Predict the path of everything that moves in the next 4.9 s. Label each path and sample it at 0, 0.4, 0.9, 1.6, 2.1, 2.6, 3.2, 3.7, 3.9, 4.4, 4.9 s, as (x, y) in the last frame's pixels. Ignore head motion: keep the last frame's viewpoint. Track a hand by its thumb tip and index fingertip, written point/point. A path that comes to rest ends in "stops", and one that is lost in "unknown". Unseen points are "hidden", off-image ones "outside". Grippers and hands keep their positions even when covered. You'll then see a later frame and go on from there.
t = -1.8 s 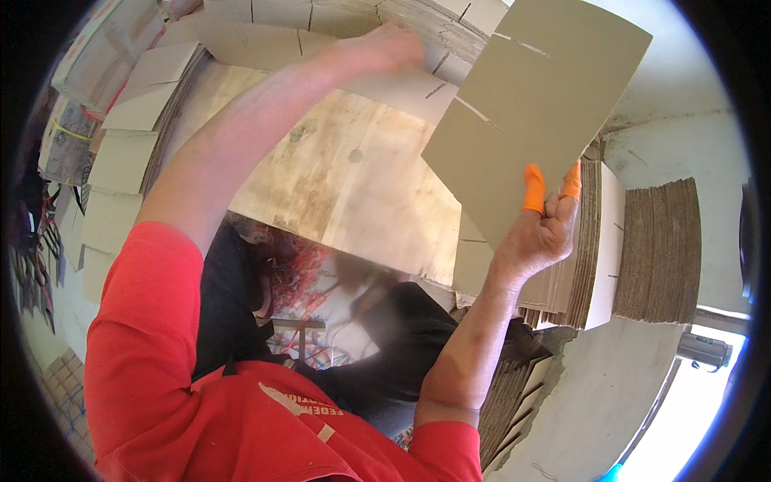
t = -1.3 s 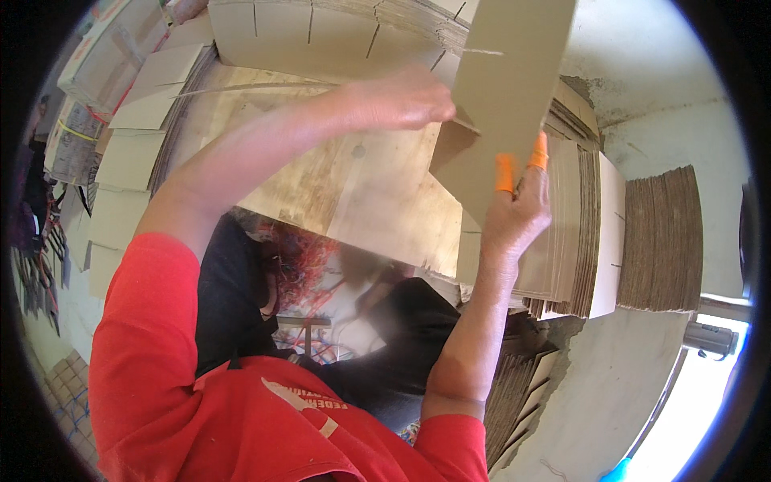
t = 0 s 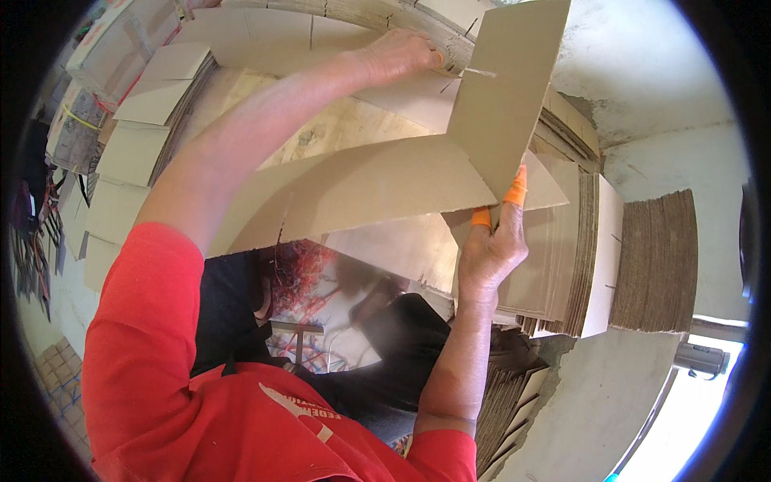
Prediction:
short slotted cardboard sheet: (496, 118) (506, 127) (478, 165) (447, 220) stops
long slotted cardboard strip: (367, 187) (369, 200) (353, 212) (340, 221) (330, 214) (308, 205) (303, 206) (298, 202) (298, 204) (327, 204) (323, 208)
long slotted cardboard strip: (325, 51) (320, 63) (338, 70) (343, 147) (304, 131) stops
short slotted cardboard sheet: hidden hidden (537, 242) (537, 242) (531, 232) (553, 277) (374, 329) (337, 266) (316, 276) (260, 370) (260, 370)
short slotted cardboard sheet: hidden hidden hidden hidden hidden hidden hidden hidden (512, 303) (512, 303) (532, 253)
left hand: (420, 62)/(427, 61) (414, 62)/(424, 61) (441, 96)/(446, 92) (392, 137)/(403, 105) (285, 200)/(294, 175) (308, 196)/(321, 177) (328, 193)/(333, 182) (330, 189)/(335, 179) (330, 187)/(335, 178) (327, 193)/(331, 174) (300, 185)/(302, 161)
right hand: (483, 199)/(525, 166) (476, 218)/(537, 178) (484, 241)/(499, 182) (525, 251)/(552, 237) (549, 267)/(564, 269) (602, 265)/(649, 219) (507, 241)/(544, 173) (448, 211)/(461, 167) (432, 208)/(438, 162) (541, 251)/(563, 237) (561, 274)/(578, 273)

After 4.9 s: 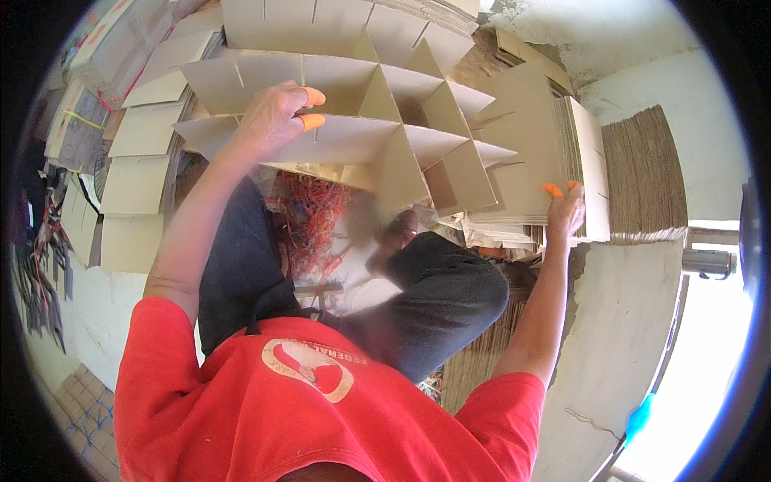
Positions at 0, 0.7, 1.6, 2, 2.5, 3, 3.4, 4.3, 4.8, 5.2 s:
long slotted cardboard strip: (337, 139) (299, 146) (302, 147) (300, 148) (300, 146) (318, 142) (355, 137) (303, 138) (256, 143) (255, 147)
short slotted cardboard sheet: (520, 142) (211, 83) (196, 90) (251, 98) (276, 104) (310, 122) (291, 188) stops
short slotted cardboard sheet: hidden hidden hidden hidden (522, 154) (522, 154) (522, 154) (476, 29) (256, 54) (239, 64)
left hand: (317, 119)/(317, 100) (306, 122)/(307, 114) (309, 120)/(311, 111) (309, 118)/(306, 113) (311, 113)/(315, 105) (308, 121)/(311, 110) (301, 132)/(330, 94) (235, 122)/(234, 101) (234, 123)/(233, 110) (238, 116)/(235, 108)
right hand: (555, 186)/(571, 183) (452, 108)/(478, 50) (409, 107)/(426, 46) (376, 123)/(378, 72) (348, 121)/(347, 88) (345, 164)/(347, 150) (534, 184)/(571, 173) (541, 100)/(571, 66) (310, 75)/(320, 16) (288, 84)/(294, 26)

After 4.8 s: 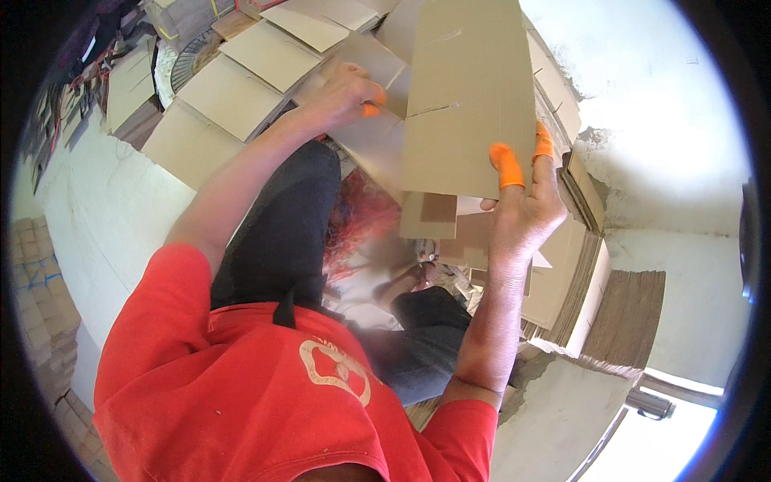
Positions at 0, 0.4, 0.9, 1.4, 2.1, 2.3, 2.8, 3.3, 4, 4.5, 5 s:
short slotted cardboard sheet: (524, 226) (524, 226) (524, 226) (524, 226) (499, 270) hidden hidden hidden hidden hidden hidden
long slotted cardboard strip: (379, 145) (375, 147) (366, 145) (419, 156) (446, 187) (546, 147) (284, 35) hidden hidden hidden hidden
long slotted cardboard strip: (388, 66) (388, 66) (388, 66) (388, 66) (458, 176) hidden hidden hidden hidden hidden hidden
short slotted cardboard sheet: (472, 235) (472, 235) (472, 235) (472, 235) (510, 239) hidden hidden hidden hidden hidden hidden
short slotted cardboard sheet: (429, 214) (429, 214) (429, 214) (429, 214) (485, 195) hidden hidden hidden hidden hidden hidden
short slotted cardboard sheet: (467, 96) (456, 95) (417, 105) (388, 137) (432, 141) hidden hidden hidden hidden hidden hidden
short slotted cardboard sheet: hidden hidden hidden (552, 263) (552, 263) (552, 263) (544, 264) (604, 265) (607, 172) (610, 167) (605, 175)
left hand: (371, 114)/(379, 103) (379, 112)/(381, 103) (380, 111)/(381, 103) (373, 123)/(413, 98) (415, 108)/(434, 102) (452, 66)/(450, 45) outside (303, 63)/(292, 56) (508, 113)/(525, 102) (513, 112)/(523, 108) (518, 111)/(532, 111)
right hand: (505, 154)/(540, 123) (492, 150)/(526, 118) (436, 152)/(446, 121) (437, 170)/(480, 148) (578, 279)/(592, 276) (549, 288)/(569, 293) (544, 294)/(564, 298) (581, 294)/(592, 302) (572, 226)/(593, 229) (571, 217)/(592, 221) (569, 224)/(589, 227)

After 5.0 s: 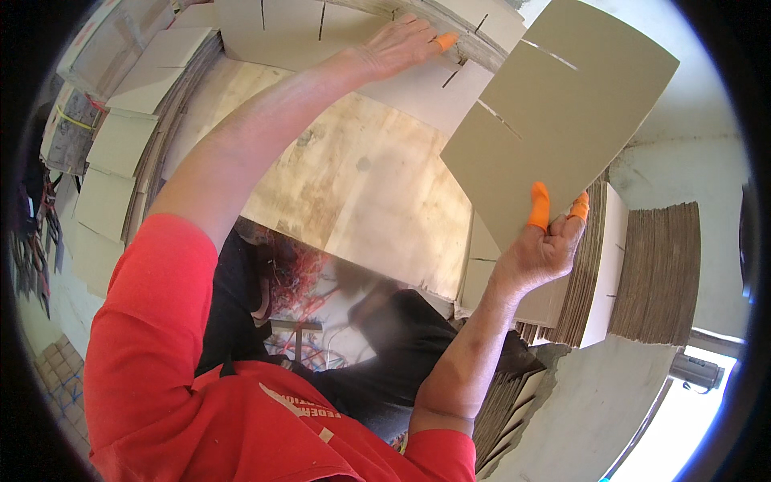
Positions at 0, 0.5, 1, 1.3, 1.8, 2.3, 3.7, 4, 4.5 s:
short slotted cardboard sheet: (554, 120) (560, 128) (551, 126) (542, 127) (524, 161) (523, 143) (509, 163) (501, 193) (503, 213)
long slotted cardboard strip: (343, 46) (346, 46) (335, 63) (324, 86) (345, 122) (390, 176) (360, 222) (347, 258) (342, 279)
long slotted cardboard strip: hidden hidden hidden hidden (353, 51) (353, 51) (330, 56) (321, 83) (319, 93)
left hand: (422, 53)/(442, 44) (424, 51)/(439, 49) (409, 79)/(424, 78) (422, 99)/(427, 102) (455, 165)/(460, 164) (422, 61)/(432, 36) (436, 66)/(451, 66) (431, 91)/(450, 92) (424, 108)/(443, 106)
right hand: (541, 196)/(574, 193) (538, 197)/(571, 194) (530, 195)/(567, 189) (524, 200)/(562, 187) (506, 200)/(530, 183) (498, 207)/(528, 190) (489, 238)/(539, 203) (486, 273)/(524, 236) (480, 282)/(537, 256)

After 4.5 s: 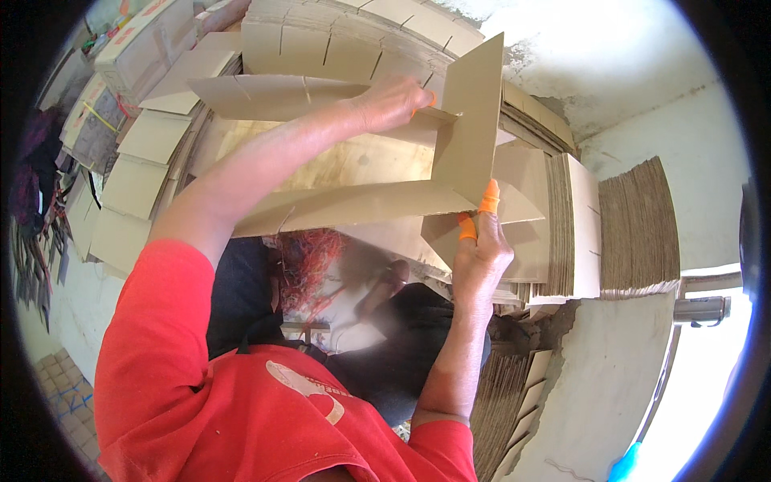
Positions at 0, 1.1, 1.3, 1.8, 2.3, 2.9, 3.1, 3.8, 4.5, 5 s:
short slotted cardboard sheet: (466, 151) (442, 163) (440, 165) (428, 189) (443, 197) stops
long slotted cardboard strip: (359, 202) (348, 207) (346, 209) (335, 203) (351, 200) (347, 187) (336, 186) (325, 185) (321, 181) (332, 179)
long slotted cardboard strip: (328, 99) (323, 125) (321, 121) (334, 124) stops
short slotted cardboard sheet: hidden (510, 210) (510, 210) (510, 210) (510, 210) (512, 207) (569, 174) (416, 157) (386, 162) (385, 176)
left hand: (406, 105)/(420, 102) (397, 124)/(408, 120) (391, 127)/(397, 123) (396, 141)/(396, 132) (327, 169)/(340, 125) (317, 169)/(325, 148) (333, 173)/(340, 153) (350, 175)/(355, 166) (352, 171)/(357, 162) (358, 171)/(361, 161)
right hand: (463, 217)/(498, 178) (460, 222)/(472, 177) (460, 220)/(469, 175) (447, 225)/(450, 190) (513, 224)/(539, 210) (542, 245)/(559, 238) (584, 228)/(603, 220) (499, 188)/(523, 150) (442, 195)/(452, 161) (403, 214)/(407, 199)

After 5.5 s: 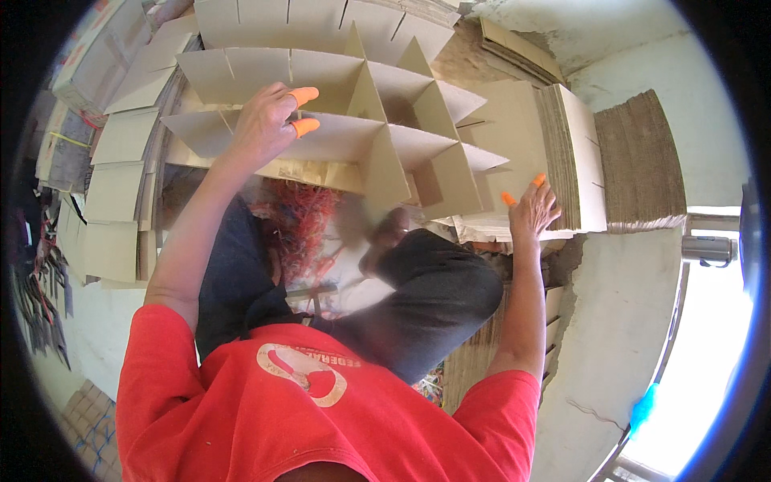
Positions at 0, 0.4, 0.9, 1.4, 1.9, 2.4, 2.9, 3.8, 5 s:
long slotted cardboard strip: (331, 136) (331, 136) (293, 136) (285, 141) (282, 138) (292, 130) (332, 135) (260, 131) (233, 142)
short slotted cardboard sheet: (504, 145) (527, 125) (361, 51) (301, 66) (296, 90) (302, 127) stops
short slotted cardboard sheet: hidden hidden hidden hidden (495, 144) (495, 144) (506, 145) (346, 24) (166, 94)
left hand: (307, 122)/(312, 92) (290, 121)/(291, 90) (281, 119)/(282, 107) (285, 117)/(289, 104) (285, 111)/(289, 103) (282, 114)/(281, 104) (273, 114)/(275, 102) (216, 121)/(216, 95) (231, 108)/(224, 104)
right hand: (516, 193)/(546, 174) (552, 178)/(568, 175) (459, 99)/(495, 38) (381, 96)/(396, 34) (338, 109)/(337, 64) (340, 154)/(343, 120) (514, 190)/(543, 177) (451, 68)/(496, 11) (253, 72)/(243, 20)

